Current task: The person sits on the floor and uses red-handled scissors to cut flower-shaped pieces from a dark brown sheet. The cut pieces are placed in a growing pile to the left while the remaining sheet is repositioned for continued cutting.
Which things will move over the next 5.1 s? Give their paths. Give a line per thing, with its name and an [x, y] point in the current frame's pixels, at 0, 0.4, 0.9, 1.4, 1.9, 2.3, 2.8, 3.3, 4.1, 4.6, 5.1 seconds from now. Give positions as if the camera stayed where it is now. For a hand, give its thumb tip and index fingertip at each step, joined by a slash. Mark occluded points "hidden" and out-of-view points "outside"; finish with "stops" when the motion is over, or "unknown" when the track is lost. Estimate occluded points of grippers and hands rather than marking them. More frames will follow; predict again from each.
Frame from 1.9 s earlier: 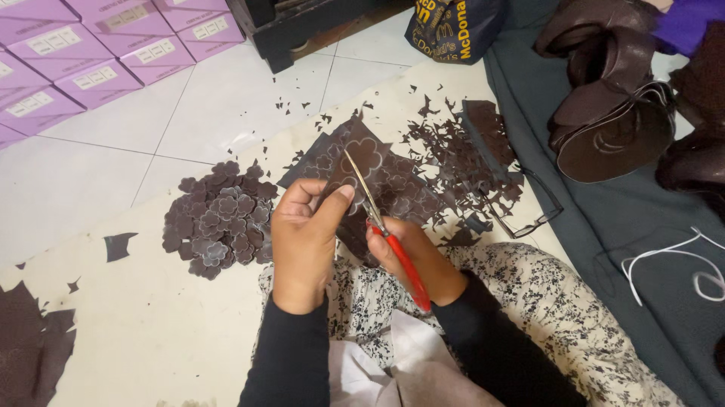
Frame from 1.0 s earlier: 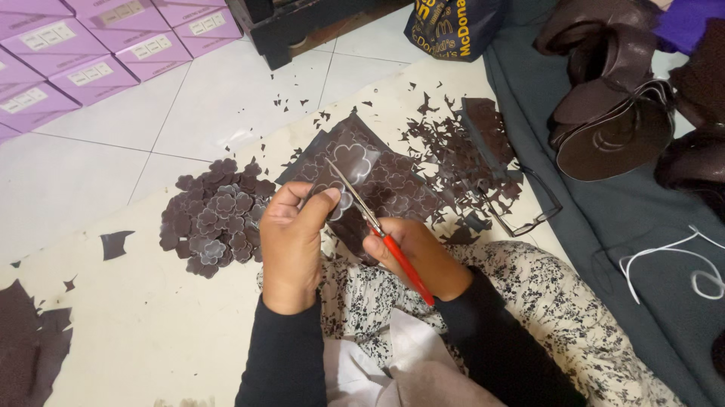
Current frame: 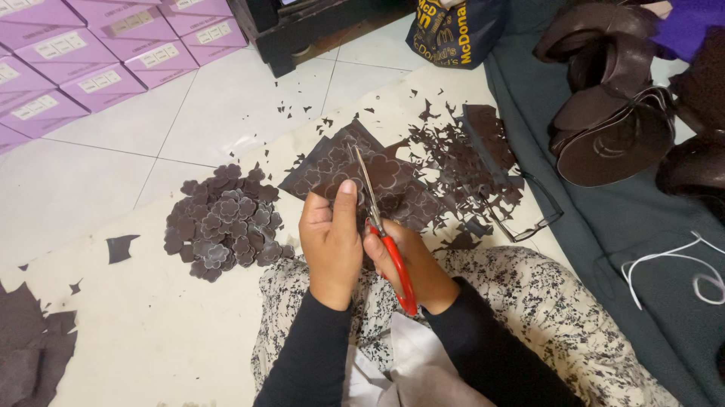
brown flower-shaped piece: [341, 189] [337, 188] [335, 187] [351, 179] [343, 184] [339, 185] [339, 185] [337, 186] [334, 185] [341, 195] [360, 191]
left hand: [346, 188]/[353, 183] [342, 186]/[350, 182] [342, 185]/[349, 185] [358, 192]/[363, 186] [348, 195]/[357, 191] [344, 197]/[354, 188] [344, 196]/[355, 193] [338, 190]/[350, 191] [332, 188]/[342, 189] [345, 197]/[346, 195] [360, 194]/[358, 208]
right hand: [366, 237]/[372, 252] [368, 236]/[377, 249] [373, 239]/[394, 254] [380, 228]/[379, 251] [373, 237]/[374, 248] [373, 244]/[379, 256] [372, 238]/[386, 254] [371, 251]/[384, 260] [375, 244]/[390, 259] [377, 252]/[389, 260] [372, 233]/[372, 243]

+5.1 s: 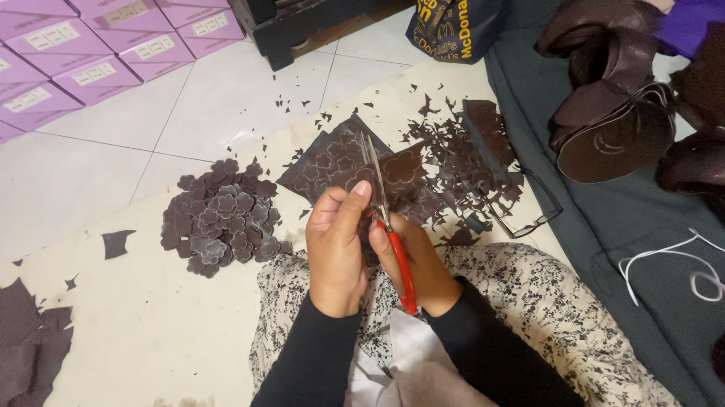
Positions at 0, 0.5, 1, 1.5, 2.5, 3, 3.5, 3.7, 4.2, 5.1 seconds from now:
brown flower-shaped piece: [359, 187] [358, 185] [338, 195] [333, 194] [326, 191] [332, 184] [335, 182] [338, 182] [331, 182] [343, 187]
left hand: [359, 189]/[357, 203] [357, 188]/[355, 202] [333, 188]/[334, 194] [333, 186]/[332, 192] [332, 185]/[331, 185] [340, 189]/[339, 176] [344, 190]/[340, 179] [347, 188]/[342, 180] [340, 189]/[333, 179] [346, 191]/[343, 187]
right hand: [371, 229]/[371, 239] [373, 229]/[377, 244] [370, 246]/[384, 255] [368, 239]/[391, 258] [369, 236]/[395, 252] [363, 245]/[377, 253] [356, 252]/[375, 249] [358, 247]/[375, 247] [367, 241]/[387, 253] [376, 240]/[386, 250]

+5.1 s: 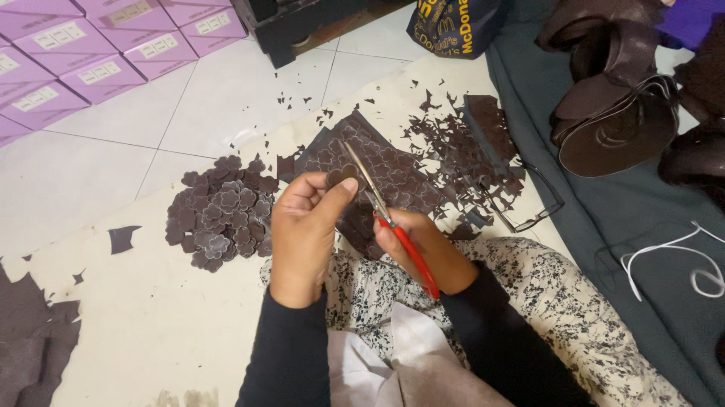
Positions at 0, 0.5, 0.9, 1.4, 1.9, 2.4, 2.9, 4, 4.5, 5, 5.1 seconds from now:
red-handled scissors: [392, 225] [392, 222] [393, 223] [391, 227] [392, 227] [396, 219] [388, 226] [418, 201] [423, 205] [436, 223] [437, 227]
brown flower-shaped piece: [343, 181] [343, 178] [345, 184] [342, 188] [328, 183] [332, 180] [344, 186] [351, 185] hidden hidden hidden
dark brown sheet with flower outlines: [369, 177] [369, 177] [369, 177] [369, 177] [369, 177] [369, 177] [369, 177] [369, 177] [369, 177] [348, 162] [345, 160]
left hand: [346, 185]/[343, 181] [345, 177]/[346, 174] [347, 182]/[353, 178] [345, 186]/[351, 186] [341, 183]/[342, 177] [341, 184]/[345, 174] [349, 185]/[348, 184] [350, 188]/[351, 180] [282, 186]/[228, 195] [366, 198]/[345, 179] [359, 194]/[331, 172]
right hand: [376, 233]/[386, 243] [376, 226]/[392, 244] [377, 230]/[393, 246] [377, 236]/[391, 249] [374, 230]/[400, 250] [383, 224]/[392, 242] [373, 233]/[378, 245] [401, 207]/[421, 224] [407, 207]/[433, 230] [419, 228]/[432, 246] [423, 236]/[427, 234]

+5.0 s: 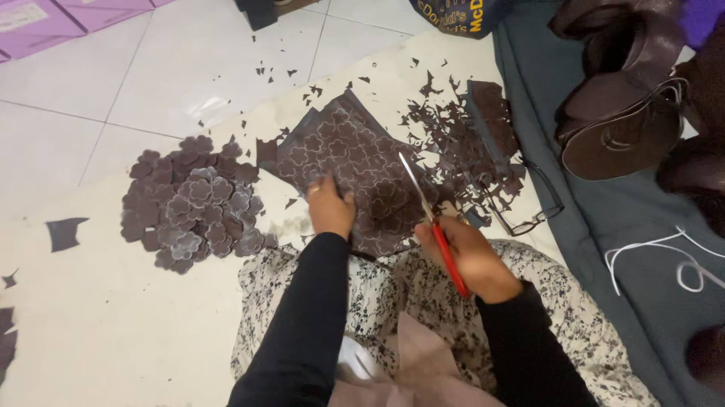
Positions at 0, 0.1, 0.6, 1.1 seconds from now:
left hand: [355, 189]/[333, 167] [347, 184]/[316, 158] [387, 222]/[387, 207] [398, 226]/[400, 220]
right hand: [416, 231]/[427, 249] [423, 244]/[424, 238] [415, 215]/[428, 239] [414, 212]/[426, 234]

